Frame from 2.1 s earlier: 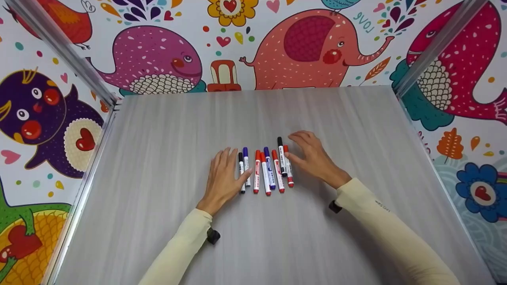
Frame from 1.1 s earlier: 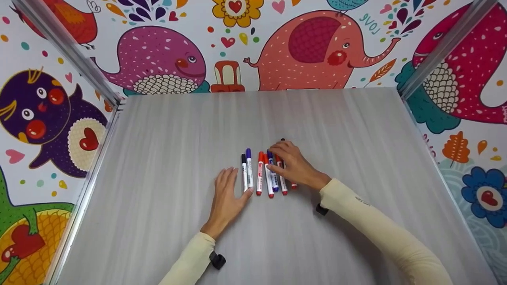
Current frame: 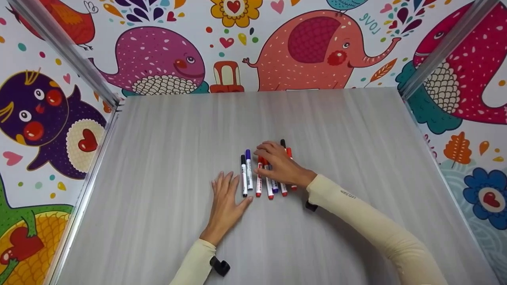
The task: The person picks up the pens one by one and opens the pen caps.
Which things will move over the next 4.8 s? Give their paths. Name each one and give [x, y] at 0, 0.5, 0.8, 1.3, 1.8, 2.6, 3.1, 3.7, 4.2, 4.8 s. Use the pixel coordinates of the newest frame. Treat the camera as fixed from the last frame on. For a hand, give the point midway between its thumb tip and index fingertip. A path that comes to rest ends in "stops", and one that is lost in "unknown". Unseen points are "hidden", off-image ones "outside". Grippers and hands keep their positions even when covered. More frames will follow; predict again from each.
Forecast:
white marker with black tip: [244, 178] [244, 178] [244, 178] [244, 178] [243, 175] [251, 170] [257, 165] [266, 167] [270, 169] [275, 170]
black marker cap: [242, 159] [242, 159] [242, 159] [242, 159] [242, 157] [259, 151] [271, 147] [284, 155] [290, 163] [296, 169]
left hand: [246, 191] [246, 192] [246, 193] [246, 192] [244, 190] [247, 183] [253, 177] [265, 174] [272, 175] [276, 176]
right hand: [254, 166] [246, 165] [242, 167] [240, 167] [241, 164] [257, 156] [268, 151] [281, 159] [284, 168] [284, 177]

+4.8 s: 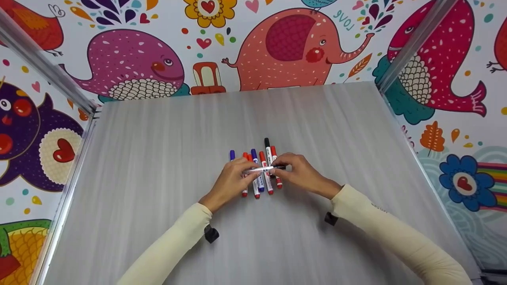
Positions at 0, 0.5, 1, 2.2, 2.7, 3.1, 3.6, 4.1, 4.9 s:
white marker with black tip: [260, 169] [259, 169] [259, 168] [237, 163] [231, 156] [224, 156] [215, 157] [205, 159] [195, 162]
black marker cap: [280, 167] [281, 167] [280, 168] hidden [305, 144] [307, 144] [310, 145] [317, 145] [326, 146]
left hand: [261, 175] [262, 174] [260, 172] [237, 165] [231, 162] [224, 162] [214, 162] [204, 164] [193, 167]

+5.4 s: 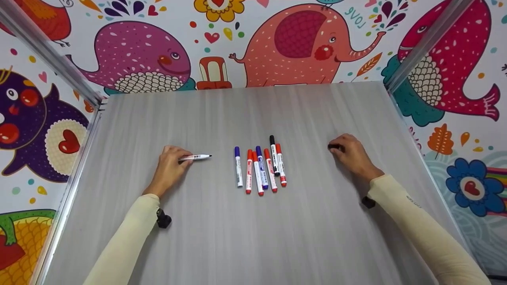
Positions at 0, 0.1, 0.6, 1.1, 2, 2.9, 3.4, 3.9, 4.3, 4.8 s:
left hand: [192, 162] [191, 161] [189, 160] [188, 158] [188, 156] [199, 161] [211, 170] [214, 175] [220, 178] [230, 182]
right hand: [330, 151] [330, 151] [332, 149] [332, 148] [329, 145] [311, 148] [306, 149] [303, 148] [296, 149] [286, 149]

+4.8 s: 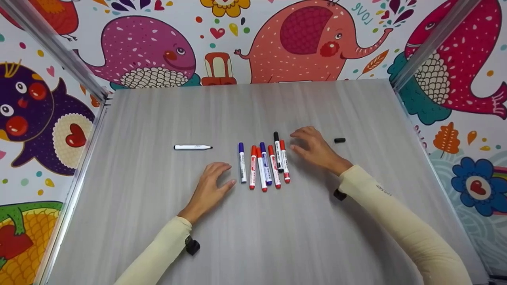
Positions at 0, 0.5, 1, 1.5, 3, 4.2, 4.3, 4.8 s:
blue marker cap: [241, 147] [241, 147] [241, 147] [241, 147] [241, 147] [242, 145] [242, 145] [248, 139]
left hand: [233, 177] [241, 180] [243, 179] [244, 178] [246, 177] [243, 175] [242, 175] [238, 170]
right hand: [290, 146] [281, 148] [272, 151] [262, 151] [244, 154] [242, 153] [242, 152] [248, 147]

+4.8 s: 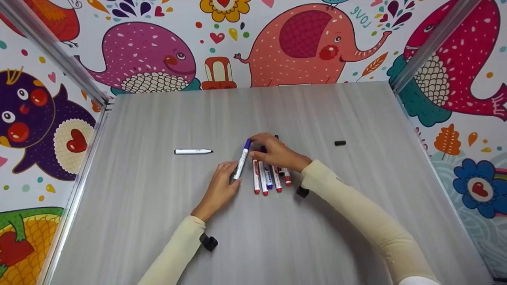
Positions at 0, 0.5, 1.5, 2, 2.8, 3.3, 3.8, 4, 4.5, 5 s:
white marker with blue tip: [242, 162] [243, 159] [249, 165] [255, 166] [258, 165] [261, 162] [261, 162] [260, 162] [260, 161] [241, 153]
blue marker cap: [248, 143] [257, 145] [268, 162] [274, 165] [277, 163] [279, 162] [278, 162] [277, 162] [277, 161] [302, 134]
left hand: [239, 174] [237, 168] [245, 170] [254, 171] [262, 169] [262, 165] [262, 165] [262, 165] [262, 164] [242, 156]
right hand: [249, 150] [259, 151] [269, 164] [267, 171] [270, 170] [271, 167] [270, 168] [270, 169] [270, 167] [295, 141]

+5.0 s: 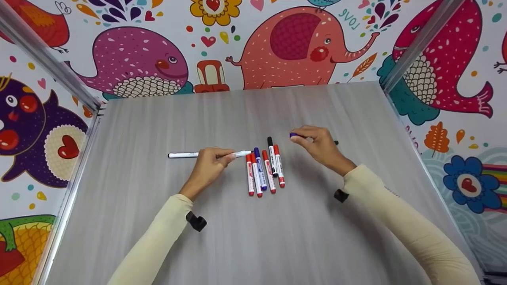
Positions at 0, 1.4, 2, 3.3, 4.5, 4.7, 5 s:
white marker with blue tip: [234, 155] [213, 161] [203, 166] [188, 166] [190, 163] stops
blue marker cap: [295, 135] [311, 146] [319, 148] [336, 148] stops
left hand: [235, 158] [216, 167] [206, 172] [189, 170] [191, 166] stops
right hand: [288, 142] [306, 152] [316, 153] [333, 154] stops

